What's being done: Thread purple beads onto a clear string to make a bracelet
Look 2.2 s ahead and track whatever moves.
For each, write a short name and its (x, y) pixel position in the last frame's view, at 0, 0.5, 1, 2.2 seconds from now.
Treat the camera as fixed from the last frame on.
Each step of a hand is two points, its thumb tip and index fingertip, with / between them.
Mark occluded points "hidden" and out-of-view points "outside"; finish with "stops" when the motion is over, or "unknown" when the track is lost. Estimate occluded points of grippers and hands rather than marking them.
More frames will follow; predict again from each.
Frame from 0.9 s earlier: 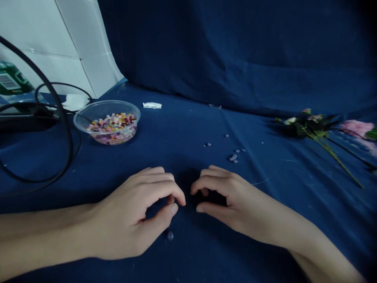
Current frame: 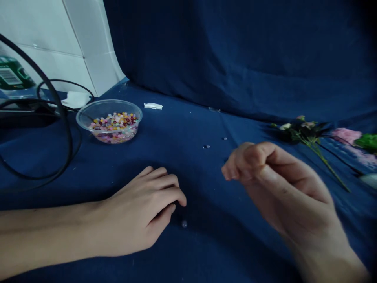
clear string with a threaded purple bead: (184, 224) hidden hidden (195, 224)
left hand: (173, 203)/(186, 211) (171, 204)/(185, 208) (175, 208)/(185, 208) (175, 191)/(191, 180)

